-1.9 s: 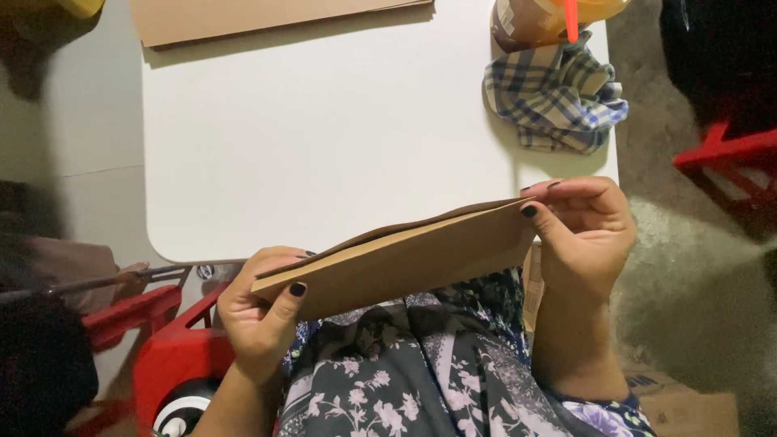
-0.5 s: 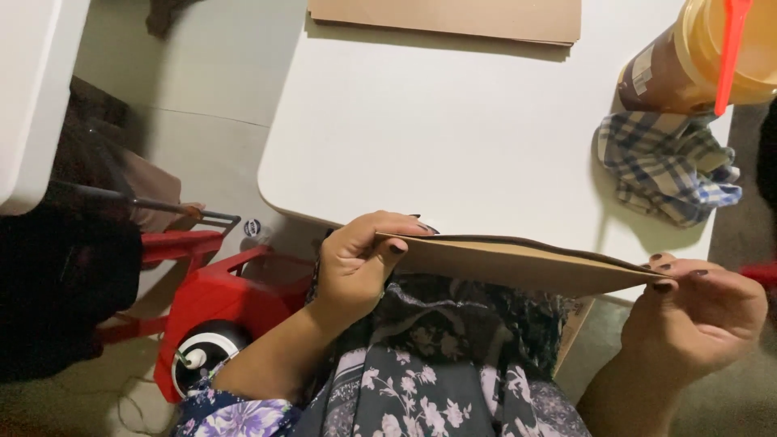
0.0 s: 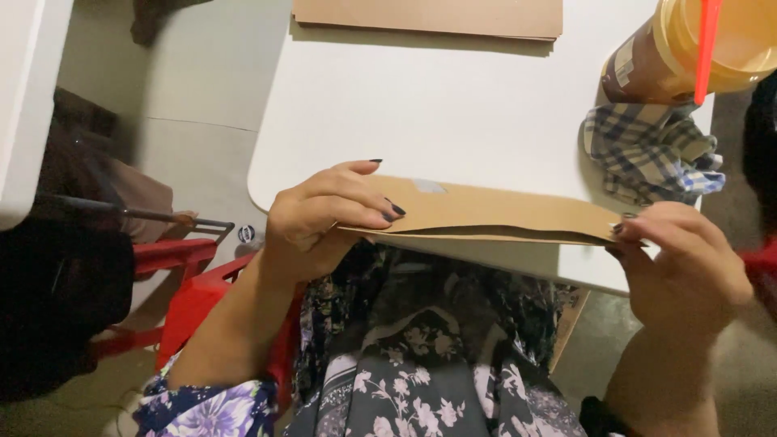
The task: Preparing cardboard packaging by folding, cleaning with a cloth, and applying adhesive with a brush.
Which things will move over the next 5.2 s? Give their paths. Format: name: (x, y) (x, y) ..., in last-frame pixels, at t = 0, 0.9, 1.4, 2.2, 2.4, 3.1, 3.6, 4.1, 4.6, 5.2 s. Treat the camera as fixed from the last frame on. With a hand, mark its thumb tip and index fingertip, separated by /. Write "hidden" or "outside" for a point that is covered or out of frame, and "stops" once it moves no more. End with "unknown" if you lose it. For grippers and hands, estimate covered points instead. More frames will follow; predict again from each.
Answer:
brown folded cardboard sleeve with window: (480, 212) (469, 182) (468, 181) (466, 180) (465, 179) (465, 182) (465, 181) (465, 164) (465, 158) (466, 157)
left hand: (367, 224)/(382, 224) (422, 246)/(455, 226) (427, 247)/(455, 227) (438, 247)/(454, 225) (438, 246)/(453, 226) (418, 248)/(446, 228) (424, 256)/(441, 230) (400, 254)/(414, 210) (413, 239)/(433, 215) (409, 244)/(403, 216)
right hand: (613, 229)/(631, 225) (527, 250)/(506, 235) (491, 253)/(475, 235) (473, 249)/(464, 239) (470, 248)/(463, 239) (459, 274)/(460, 234) (452, 282)/(448, 237) (444, 263)/(446, 214) (443, 263)/(446, 214) (444, 253)/(449, 212)

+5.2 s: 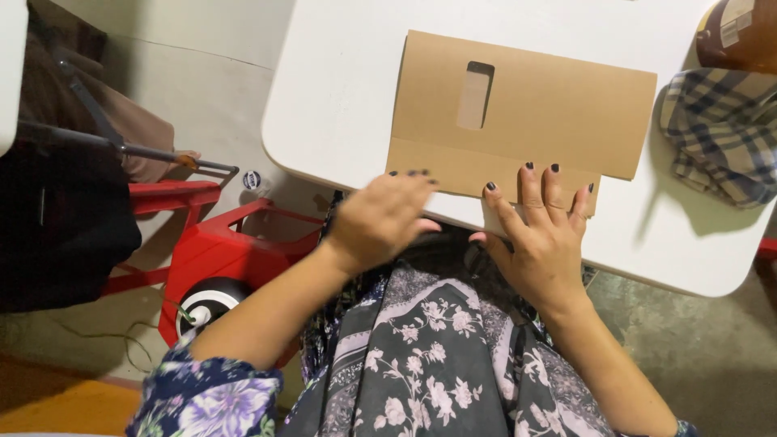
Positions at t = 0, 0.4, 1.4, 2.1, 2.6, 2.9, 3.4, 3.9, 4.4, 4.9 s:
brown folded cardboard sleeve with window: (518, 124) (518, 128) (511, 135) (512, 135) (513, 132) (513, 135) (509, 172) (475, 143) (462, 164) (456, 162)
blue and white plaid cloth: (722, 134) (722, 134) (722, 134) (722, 134) (722, 134) (722, 134) (722, 134) (722, 134) (706, 135) (559, 146)
left hand: (440, 220)/(436, 189) (390, 200)/(392, 179) (472, 222)/(494, 190) (475, 219)/(497, 191) (439, 222)/(461, 194) (411, 223)/(426, 195) (406, 228)/(412, 239) (537, 203)/(539, 113) (509, 200)/(506, 123) (499, 206)/(496, 128)
right hand: (475, 231)/(487, 187) (477, 229)/(487, 190) (524, 233)/(523, 201) (495, 229)/(509, 193) (492, 235)/(506, 190) (488, 236)/(508, 193) (558, 237)/(554, 242) (574, 200)/(566, 191) (673, 170)/(678, 157) (526, 175)/(534, 169)

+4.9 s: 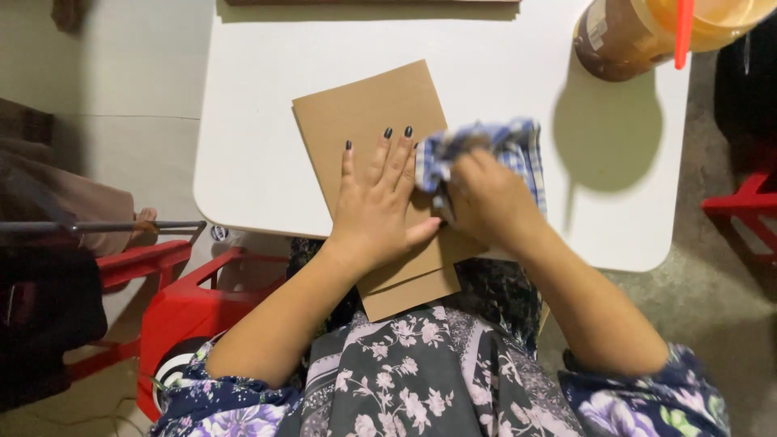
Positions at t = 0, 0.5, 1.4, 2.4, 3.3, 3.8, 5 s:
brown folded cardboard sleeve with window: (388, 189) (388, 193) (322, 211) (279, 80) (439, 181) (442, 179) (435, 177)
blue and white plaid cloth: (482, 158) (459, 68) (348, 72) (595, 157) (662, 149) (661, 134) (560, 131)
left hand: (436, 223)/(418, 153) (439, 224)/(410, 159) (325, 269)/(263, 259) (253, 170)/(232, 142) (484, 215)/(499, 166) (505, 198)/(495, 118) (483, 229)/(486, 112)
right hand: (456, 189)/(461, 183) (425, 69)/(434, 60) (330, 112)/(315, 67) (565, 175)/(579, 174) (488, 261)/(490, 224) (608, 176)/(622, 149) (518, 153)/(515, 154)

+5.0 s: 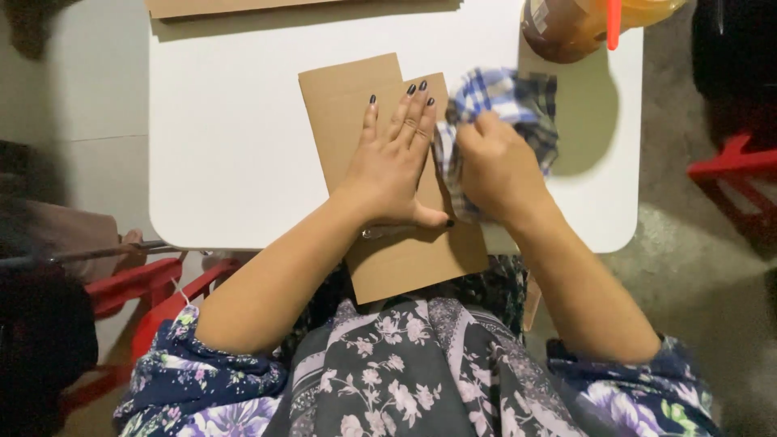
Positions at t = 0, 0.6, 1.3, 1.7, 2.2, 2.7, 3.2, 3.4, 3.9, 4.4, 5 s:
brown folded cardboard sleeve with window: (391, 178) (391, 177) (390, 170) (389, 171) (389, 168) (389, 169) (387, 147) stops
blue and white plaid cloth: (504, 121) (580, 159) (602, 143) stops
left hand: (444, 225)/(433, 107) (435, 234)/(444, 123) (437, 224)/(447, 119) (434, 221)/(444, 111) (431, 225)/(439, 115) (432, 224)/(441, 115) (442, 148)/(445, 89) (429, 126)/(426, 80) (365, 166)/(347, 107) (362, 254)/(332, 168) (338, 130)/(331, 82)
right hand: (472, 146)/(470, 147) (569, 173)/(554, 172) (456, 182)/(456, 169) (455, 118)/(448, 102) (445, 202)/(451, 207) (459, 99)/(466, 109) (449, 211)/(450, 189) (453, 249)/(451, 241) (393, 219)/(410, 164) stops

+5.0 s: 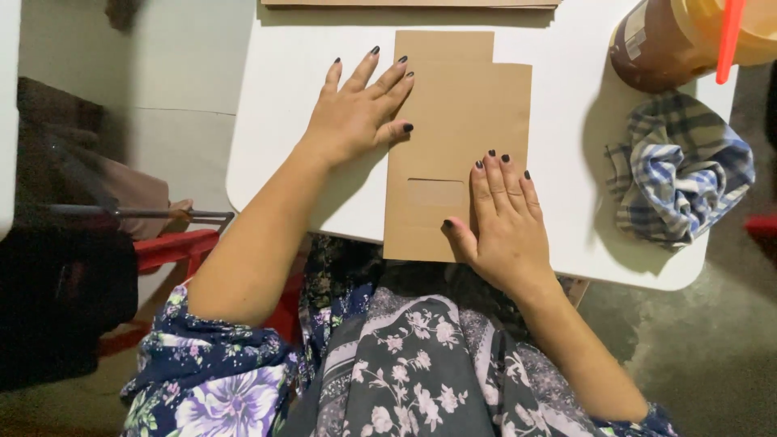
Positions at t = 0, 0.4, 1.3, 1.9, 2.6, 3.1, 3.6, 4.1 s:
brown folded cardboard sleeve with window: (460, 147) (460, 148) (456, 144) (459, 149) (478, 149) (494, 175) (445, 267) (445, 219)
left hand: (410, 126)/(410, 80) (400, 106)/(408, 61) (385, 259)/(406, 228) (395, 256)/(396, 253) (427, 266)/(420, 247) (506, 286)/(522, 269) (330, 239)/(298, 218) (489, 217)/(471, 147)
right hand: (452, 222)/(477, 168) (452, 221)/(478, 167) (448, 217)/(477, 165) (451, 211)/(482, 165) (522, 276)/(513, 263) (579, 287)/(578, 281) (580, 308)/(579, 299) (563, 252)/(579, 234)

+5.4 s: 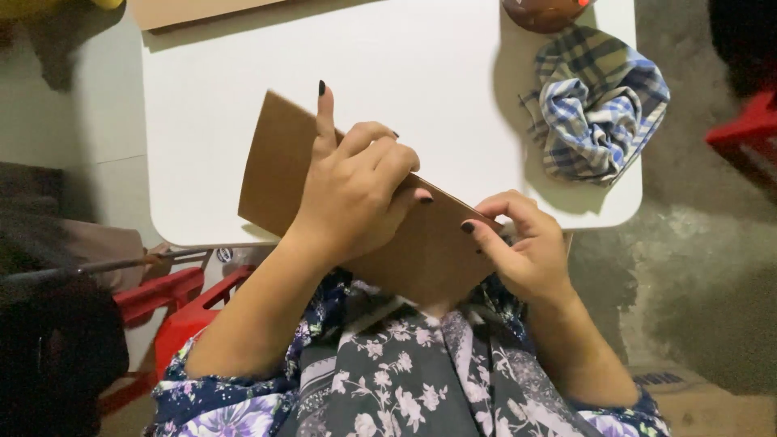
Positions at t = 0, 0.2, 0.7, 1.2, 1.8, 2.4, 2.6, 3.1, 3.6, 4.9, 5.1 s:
brown folded cardboard sleeve with window: (364, 206) (366, 232) (351, 256) (357, 262) (363, 233) (373, 204) (378, 203) (382, 202) (366, 207) (403, 202) (391, 212)
left hand: (433, 179)/(402, 174) (399, 195)/(404, 206) (382, 231)/(377, 250) (390, 239)/(398, 246) (395, 258)/(415, 240) (347, 281)/(352, 286) (323, 280)/(334, 279) (341, 272)/(347, 279) (392, 264)/(386, 276) (334, 175)/(296, 128) (320, 178)/(260, 126)
right hand: (473, 221)/(475, 219) (472, 225)/(474, 226) (433, 246)/(431, 244) (436, 252)/(437, 251) (464, 206)/(462, 203) (456, 179)/(463, 153) (460, 188)/(467, 165) (464, 190)/(467, 172) (400, 274)/(393, 265) (452, 204)/(473, 127) (449, 210)/(462, 147)

